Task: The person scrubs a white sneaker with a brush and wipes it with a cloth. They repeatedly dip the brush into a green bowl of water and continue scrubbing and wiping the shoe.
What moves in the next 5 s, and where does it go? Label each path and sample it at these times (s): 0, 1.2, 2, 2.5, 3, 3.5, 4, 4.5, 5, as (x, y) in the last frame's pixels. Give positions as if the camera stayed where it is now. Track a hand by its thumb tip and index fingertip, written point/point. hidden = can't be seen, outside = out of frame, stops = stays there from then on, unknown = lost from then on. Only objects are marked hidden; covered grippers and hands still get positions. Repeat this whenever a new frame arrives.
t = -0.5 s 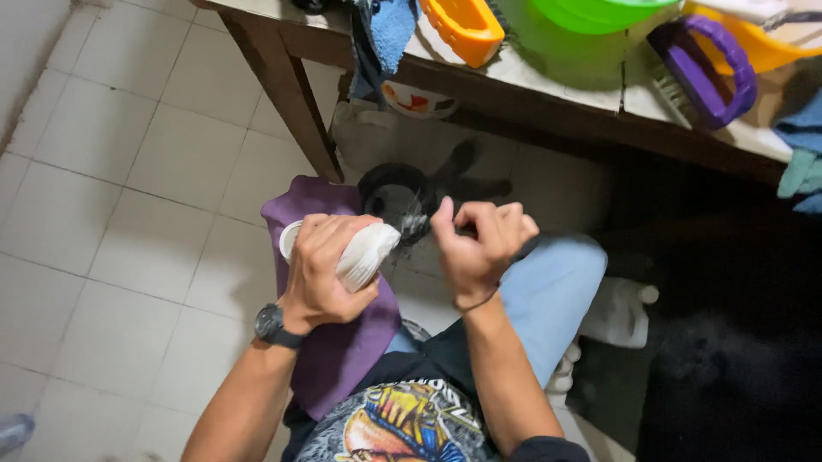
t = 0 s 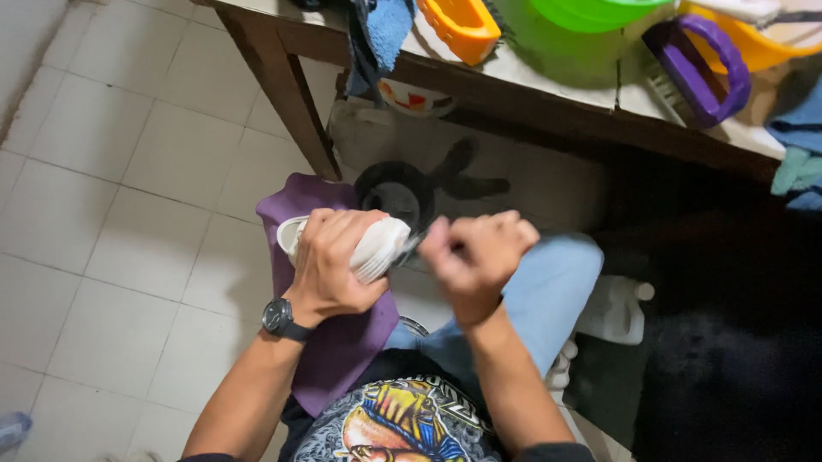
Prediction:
white sneaker: (349, 244) (363, 243) (358, 261) (336, 288) (335, 292) (333, 292) (336, 280) (346, 252) (351, 245)
small black brush: (421, 241) (460, 229) (462, 236) (420, 266) (409, 269) (409, 269) (423, 256) (417, 260) (410, 263)
left hand: (384, 280)/(389, 226) (422, 271)/(415, 225) (406, 300)/(407, 245) (376, 331)/(384, 281) (363, 340)/(378, 295) (366, 340)/(375, 288) (367, 324)/(377, 269) (377, 292)/(386, 236) (386, 280)/(391, 226)
right hand: (442, 224)/(452, 257) (480, 210)/(488, 240) (471, 216)/(486, 244) (414, 244)/(439, 262) (402, 247)/(429, 264) (403, 248)/(427, 268) (428, 244)/(443, 271) (438, 238)/(450, 271) (437, 225)/(448, 260)

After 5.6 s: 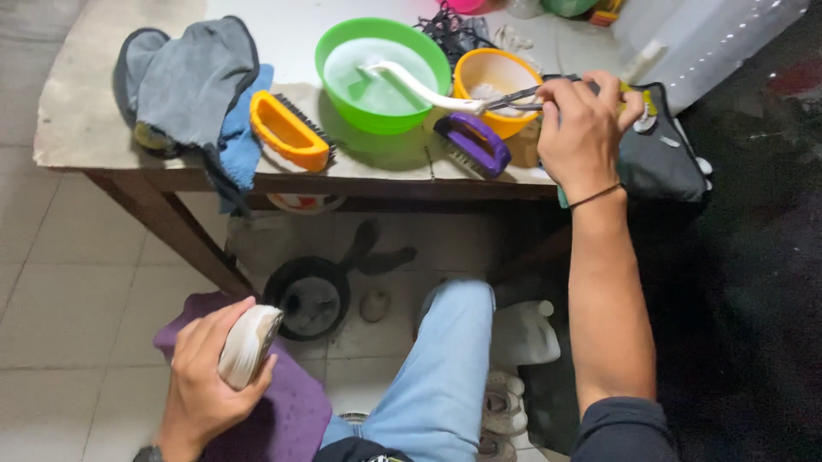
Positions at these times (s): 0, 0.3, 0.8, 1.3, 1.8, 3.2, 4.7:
white sneaker: (248, 346) (238, 356) (211, 370) (234, 377) (232, 376) (329, 386) (237, 357)
blue wiping cloth: (564, 156) (564, 156) (269, 350) (297, 332) (300, 348) (591, 139) (591, 139)
white long-handled brush: (417, 87) (417, 87) (417, 87) (417, 87) (417, 87) (417, 87) (437, 75)
left hand: (273, 358)/(250, 306) (265, 363)/(237, 313) (282, 358)/(264, 320) (293, 383)/(271, 338) (263, 387)/(235, 335) (224, 345)/(261, 277) (181, 337)/(276, 330)
right hand: (556, 103)/(548, 97) (614, 144)/(623, 142) (233, 381)/(227, 346) (290, 323)/(258, 328) (285, 368)/(269, 337) (381, 440)/(348, 336) (462, 65)/(473, 64)

